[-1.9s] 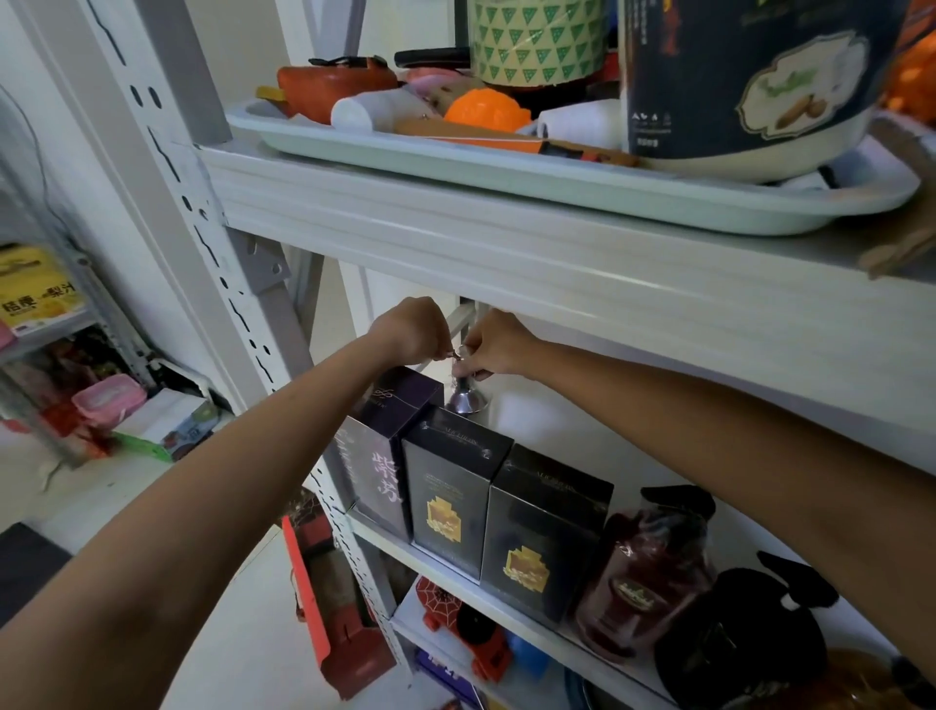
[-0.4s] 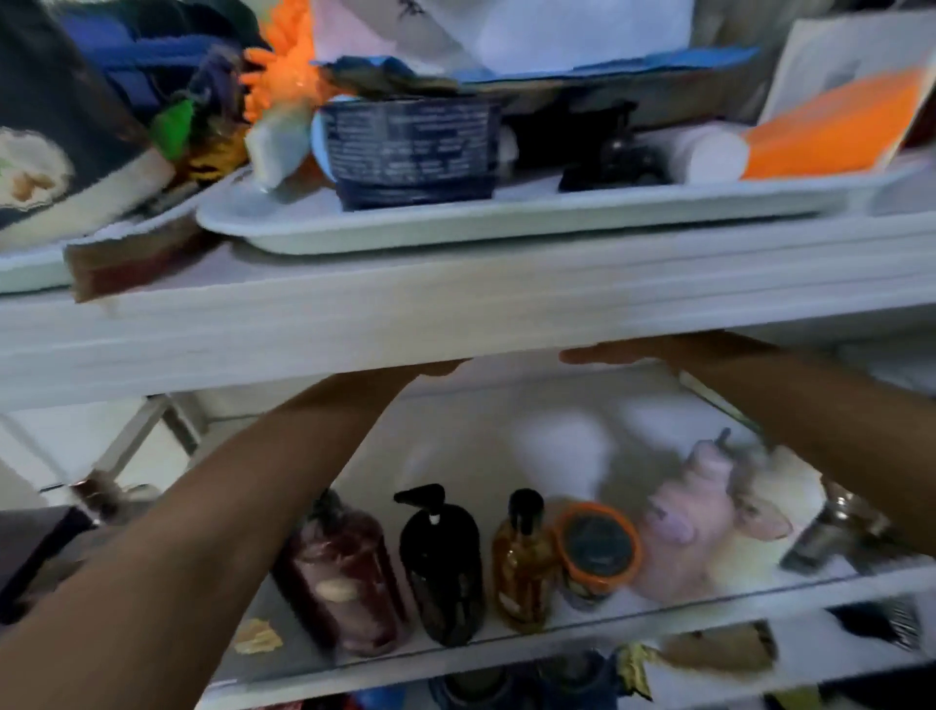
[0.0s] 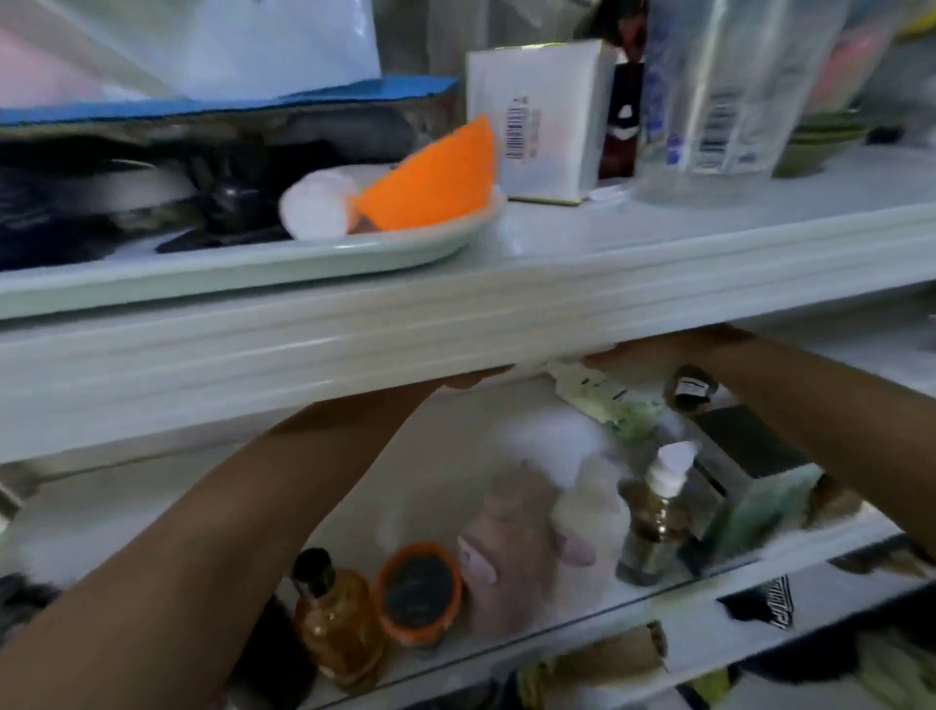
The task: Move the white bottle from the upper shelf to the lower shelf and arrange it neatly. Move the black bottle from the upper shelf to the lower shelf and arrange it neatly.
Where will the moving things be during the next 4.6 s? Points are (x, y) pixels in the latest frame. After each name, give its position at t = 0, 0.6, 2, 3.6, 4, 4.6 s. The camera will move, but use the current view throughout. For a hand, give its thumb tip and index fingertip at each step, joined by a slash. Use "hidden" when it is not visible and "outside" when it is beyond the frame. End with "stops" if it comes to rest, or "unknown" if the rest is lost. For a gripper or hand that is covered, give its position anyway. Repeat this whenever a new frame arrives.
white pump bottle with green floral label: (603, 398) (603, 398) (584, 408) (352, 402) (211, 453) (74, 539)

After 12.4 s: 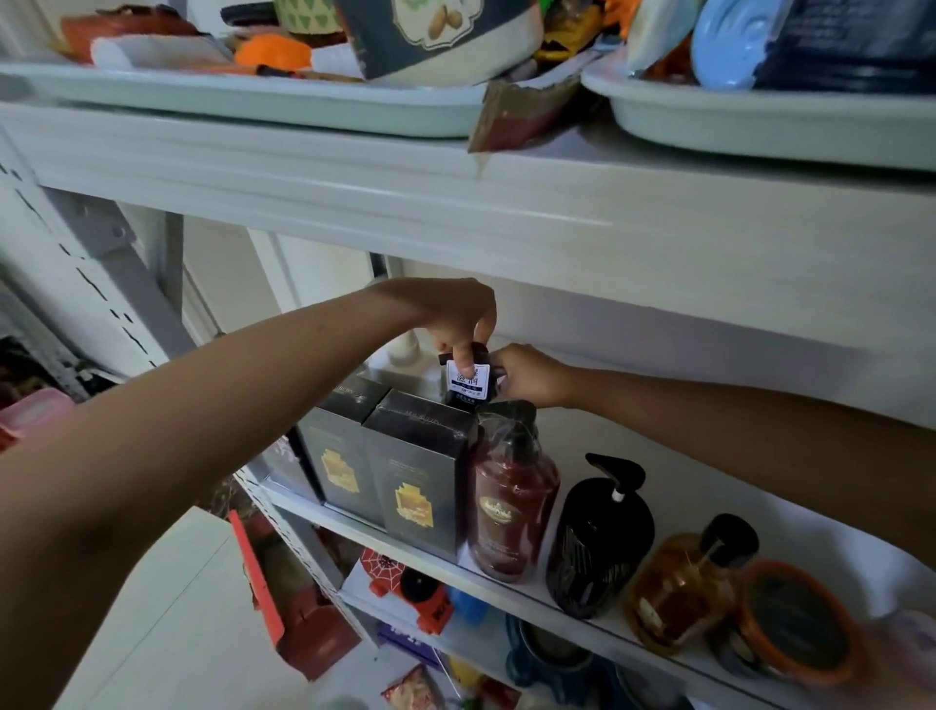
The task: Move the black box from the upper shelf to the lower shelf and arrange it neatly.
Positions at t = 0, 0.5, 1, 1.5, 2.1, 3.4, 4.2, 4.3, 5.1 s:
left hand: (470, 376)/(478, 354) (464, 386)/(468, 361) (493, 369)/(486, 349) (500, 315)/(487, 252) (407, 669)/(372, 541) (275, 488)/(310, 483) (272, 505)/(312, 494) (271, 505)/(313, 493) (351, 505)/(380, 518)
right hand: (489, 405)/(484, 390) (485, 400)/(478, 392) (496, 408)/(482, 379) (620, 352)/(618, 312) (754, 638)/(721, 487) (334, 529)/(322, 479) (332, 527)/(330, 492) (332, 526)/(330, 491) (403, 553)/(403, 519)

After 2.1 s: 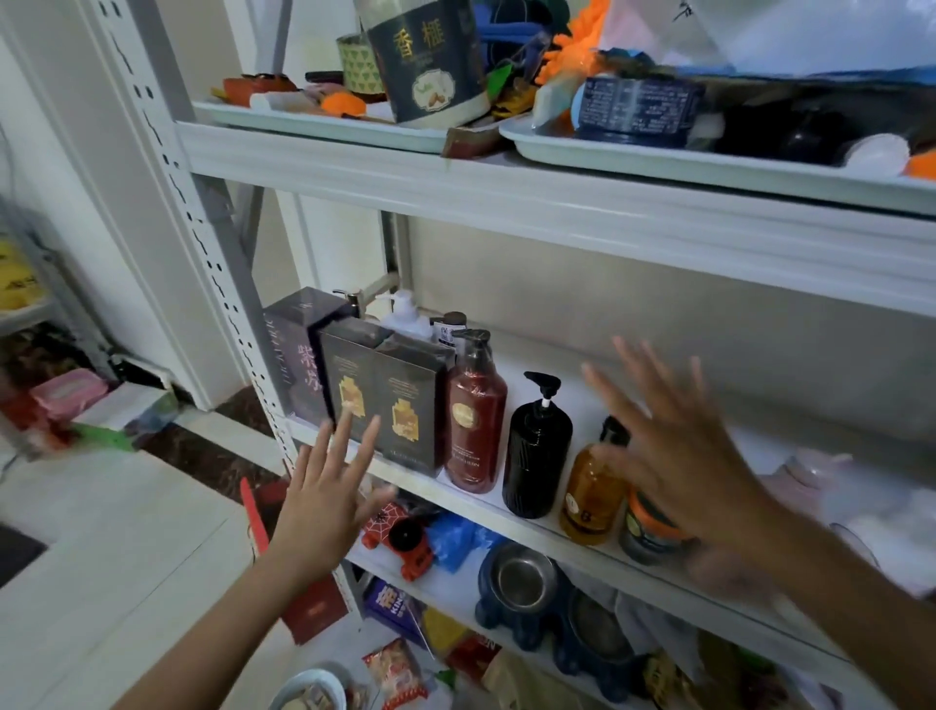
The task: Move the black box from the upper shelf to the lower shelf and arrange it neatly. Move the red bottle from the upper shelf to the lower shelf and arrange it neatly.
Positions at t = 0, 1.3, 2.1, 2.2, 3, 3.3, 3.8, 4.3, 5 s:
left hand: (394, 487)/(376, 419) (302, 412)/(328, 411) (296, 430)/(329, 420) (295, 430)/(330, 419) (360, 421)/(380, 436) (364, 420)/(385, 435) (364, 448)/(389, 438) (398, 448)/(417, 456) (419, 458)/(440, 462)
right hand: (594, 438)/(589, 364) (344, 446)/(338, 409) (342, 446)/(342, 422) (342, 446)/(342, 421) (395, 464)/(397, 442) (400, 461)/(397, 445) (400, 450)/(396, 437) (417, 464)/(421, 459) (448, 469)/(443, 464)

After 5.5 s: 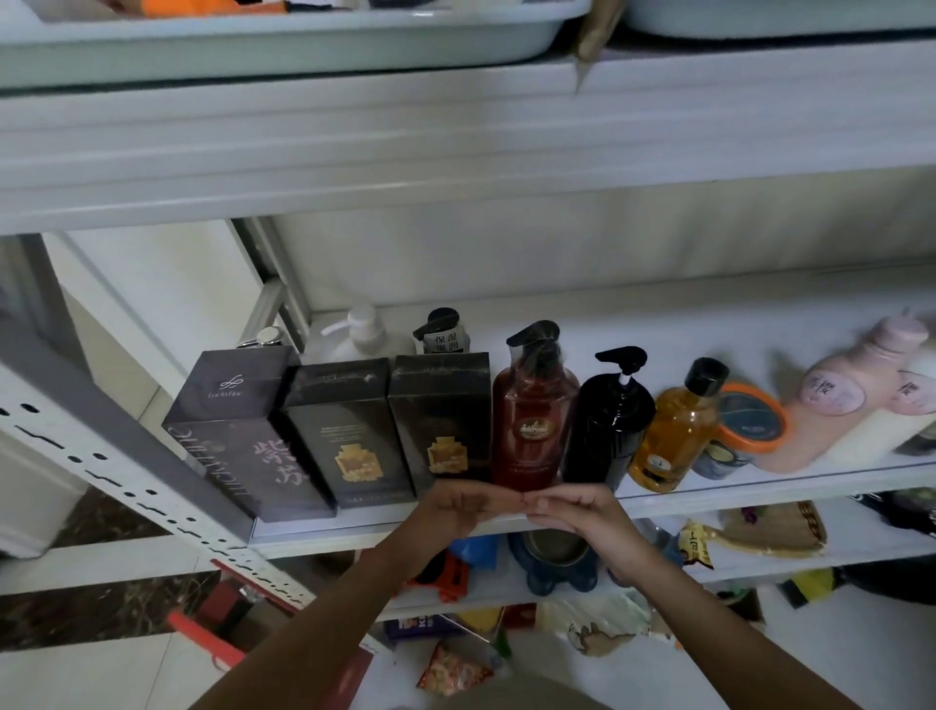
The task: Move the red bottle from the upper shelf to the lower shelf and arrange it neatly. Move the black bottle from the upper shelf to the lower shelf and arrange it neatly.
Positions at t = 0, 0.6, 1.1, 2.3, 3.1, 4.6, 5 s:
left hand: (484, 523)/(513, 496) (559, 518)/(579, 470) (555, 525)/(586, 480) (653, 512)/(671, 482) (707, 507)/(727, 471) (715, 494)/(735, 476) (678, 506)/(737, 475)
right hand: (538, 504)/(524, 494) (601, 489)/(587, 475) (615, 500)/(598, 482) (683, 490)/(668, 474) (727, 475)/(708, 461) (727, 464)/(717, 467) (723, 477)/(712, 482)

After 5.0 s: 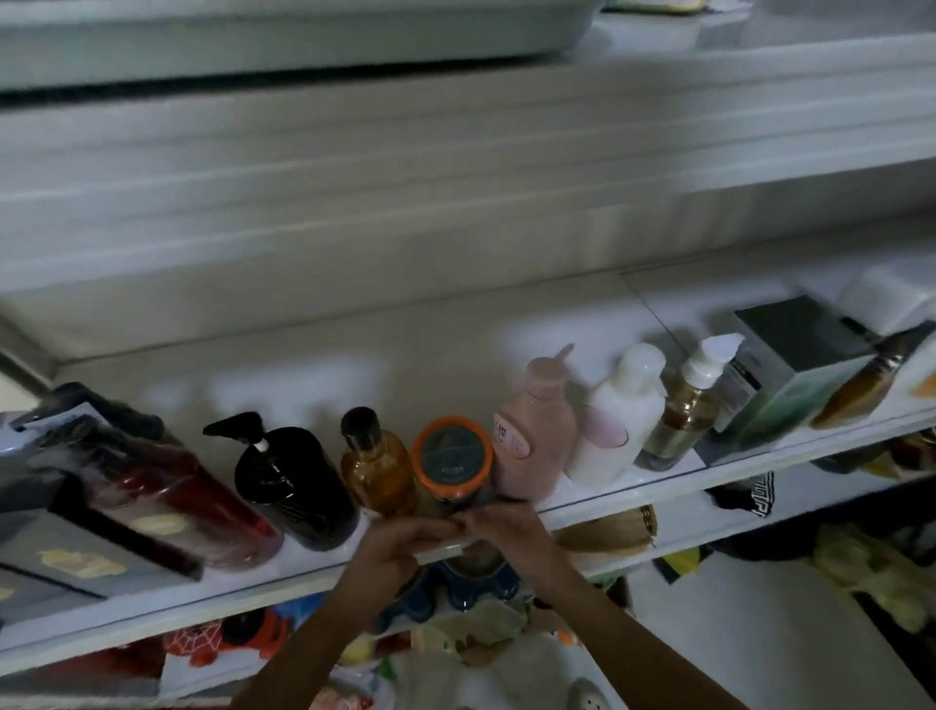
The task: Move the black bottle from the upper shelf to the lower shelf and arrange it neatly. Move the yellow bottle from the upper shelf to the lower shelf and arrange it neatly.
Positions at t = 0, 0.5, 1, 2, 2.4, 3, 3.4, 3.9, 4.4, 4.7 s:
left hand: (414, 562)/(459, 526) (543, 534)/(573, 508) (530, 526)/(562, 502) (541, 521)/(569, 494) (569, 506)/(595, 485) (565, 510)/(605, 479) (631, 521)/(671, 475) (635, 505)/(688, 467) (634, 505)/(675, 459) (675, 514)/(720, 476)
right hand: (463, 521)/(460, 525) (567, 507)/(554, 508) (560, 499)/(548, 496) (582, 494)/(566, 497) (600, 480)/(587, 480) (602, 474)/(586, 475) (681, 474)/(659, 469) (689, 464)/(663, 456) (685, 464)/(665, 457) (698, 475)/(693, 472)

